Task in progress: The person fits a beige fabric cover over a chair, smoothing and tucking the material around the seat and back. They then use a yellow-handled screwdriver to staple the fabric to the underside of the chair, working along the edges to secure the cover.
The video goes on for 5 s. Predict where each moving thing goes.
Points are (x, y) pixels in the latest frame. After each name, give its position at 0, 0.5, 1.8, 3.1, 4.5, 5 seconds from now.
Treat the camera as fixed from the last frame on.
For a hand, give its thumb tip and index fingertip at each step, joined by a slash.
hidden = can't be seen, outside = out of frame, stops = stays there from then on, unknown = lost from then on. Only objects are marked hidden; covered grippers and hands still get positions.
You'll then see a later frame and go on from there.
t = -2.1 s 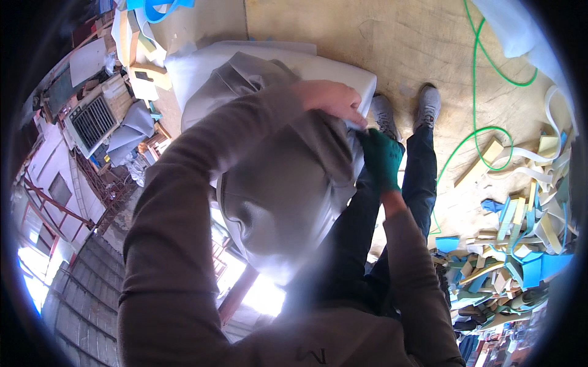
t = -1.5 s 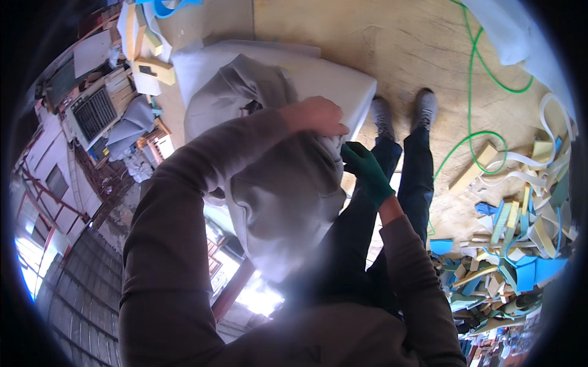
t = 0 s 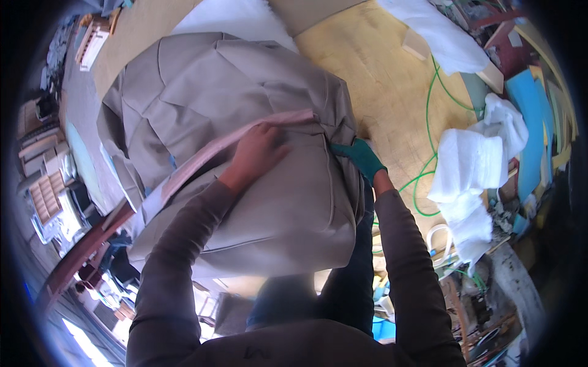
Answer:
beige fabric chair cover: (237, 154) (236, 150) (245, 166) (246, 156) (245, 147) (255, 158)
left hand: (287, 149)/(280, 132) (297, 140)/(283, 121) (278, 155)/(274, 151) (288, 150)/(291, 146) (302, 124)/(296, 125) (284, 115)/(280, 106)
right hand: (332, 150)/(339, 142) (330, 150)/(330, 140) (373, 140)/(351, 140) (353, 82)/(358, 81) (329, 147)/(332, 137) (322, 205)/(338, 184)

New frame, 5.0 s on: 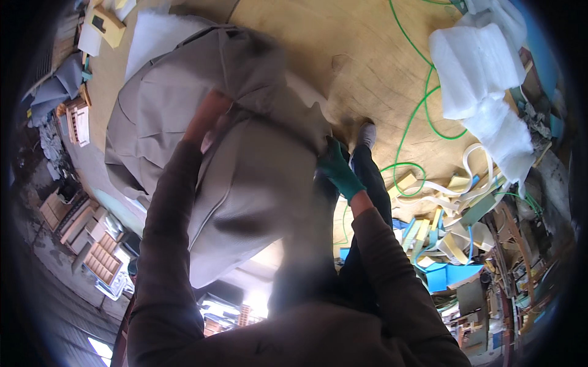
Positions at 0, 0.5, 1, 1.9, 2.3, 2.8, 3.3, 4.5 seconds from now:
beige fabric chair cover: (230, 147) (221, 155) (225, 151) (220, 146) (218, 148) (227, 137) (224, 143) (263, 155)
left hand: (236, 97)/(233, 90) (222, 100)/(230, 88) (245, 107)/(241, 104) (242, 93)/(238, 90) (201, 138)/(201, 132) (206, 115)/(203, 114) (188, 113)/(186, 107) (319, 125)/(315, 117)
right hand: (317, 164)/(326, 136) (316, 151)/(317, 146) (324, 140)/(326, 140) (327, 151)/(323, 145) (306, 164)/(302, 160) (302, 157)/(301, 152) (306, 153)/(304, 146) (314, 164)/(322, 148)

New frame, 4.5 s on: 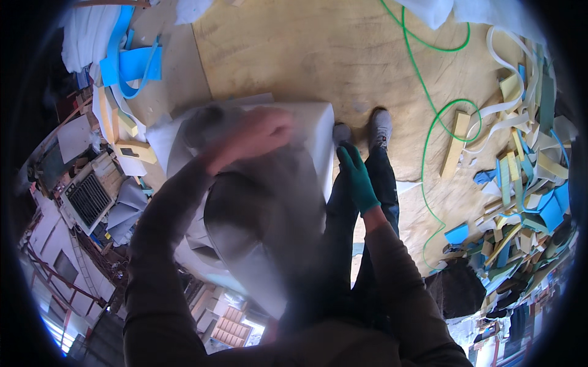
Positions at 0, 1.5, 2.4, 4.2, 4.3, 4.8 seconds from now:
beige fabric chair cover: (253, 193) (242, 212) (254, 206) (220, 244) (223, 244) (258, 244)
left hand: (288, 137)/(280, 134) (308, 164)/(287, 164) (318, 144)/(300, 148) (251, 239)/(228, 230) (261, 240)/(232, 234) (267, 247)/(245, 247)
right hand: (338, 169)/(335, 151) (311, 179)/(306, 170) (317, 168)/(311, 162) (253, 200)/(239, 164) (255, 197)/(240, 162) (252, 87)/(240, 75)

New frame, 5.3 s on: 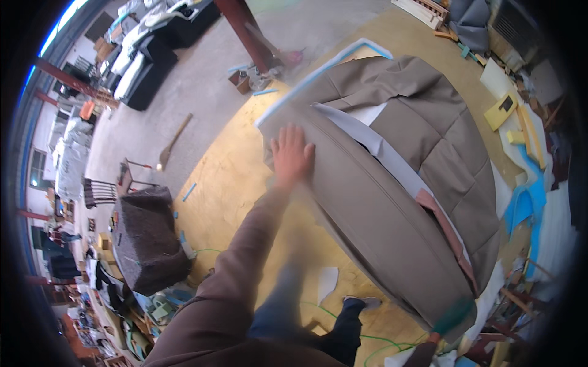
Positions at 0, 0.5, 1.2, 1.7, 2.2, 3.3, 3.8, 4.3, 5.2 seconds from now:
beige fabric chair cover: (390, 183) (353, 148) (338, 123) (331, 141) (334, 147) (382, 174) (406, 204) (410, 221) (407, 213)
left hand: (310, 148)/(298, 129) (281, 127)/(276, 132) (301, 126)/(296, 117) (302, 127)/(299, 117) (291, 146)/(276, 143) (397, 231)/(392, 207) (391, 271)/(383, 269) (392, 259)/(386, 268) (387, 262)/(379, 263)
right hand: (462, 296)/(471, 294) (399, 198)/(407, 189) (327, 145)/(339, 129) (325, 125)/(334, 112) (309, 113)/(315, 100) (402, 225)/(412, 198) (416, 231)/(424, 223) (417, 222)/(406, 216) (410, 228)/(417, 225)

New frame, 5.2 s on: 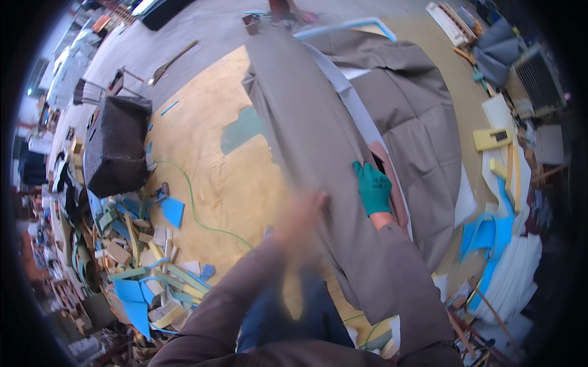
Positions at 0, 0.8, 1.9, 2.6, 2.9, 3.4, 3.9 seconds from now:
beige fabric chair cover: (354, 151) (387, 204) (401, 228) (410, 239) (396, 225) (402, 239) (399, 233)
left hand: (321, 194)/(314, 196) (369, 274)/(389, 254) (402, 271)/(409, 268) (399, 283)/(398, 274) (389, 255)/(387, 249) (395, 269)/(391, 263) (392, 262)/(385, 258)
right hand: (353, 168)/(363, 171) (373, 319)/(380, 326) (377, 279)/(390, 281) (378, 293)/(391, 292) (374, 280)/(390, 279) (373, 286)/(382, 285) (379, 278)/(383, 271)

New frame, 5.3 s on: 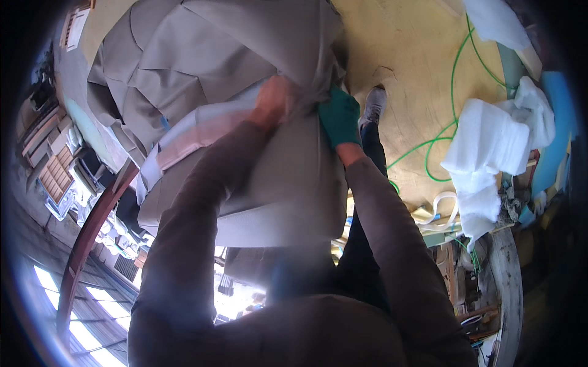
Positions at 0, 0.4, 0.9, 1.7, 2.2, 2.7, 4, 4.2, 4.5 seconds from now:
beige fabric chair cover: (230, 115) (228, 113) (232, 110) (252, 133) (257, 134) (253, 135) (252, 143) (250, 137) (254, 138)
left hand: (293, 91)/(290, 93) (293, 94)/(290, 96) (297, 95)/(295, 94) (330, 109)/(352, 102) (323, 119)/(329, 119) (328, 128)/(332, 123) (332, 138)/(334, 136) stops
right hand: (324, 99)/(327, 87) (308, 114)/(331, 92) (299, 112)/(326, 91) (326, 156)/(343, 146) (331, 144)/(334, 139) (325, 136)/(329, 132) (323, 141)/(323, 141) (322, 137)/(321, 136) (308, 150)/(316, 140)

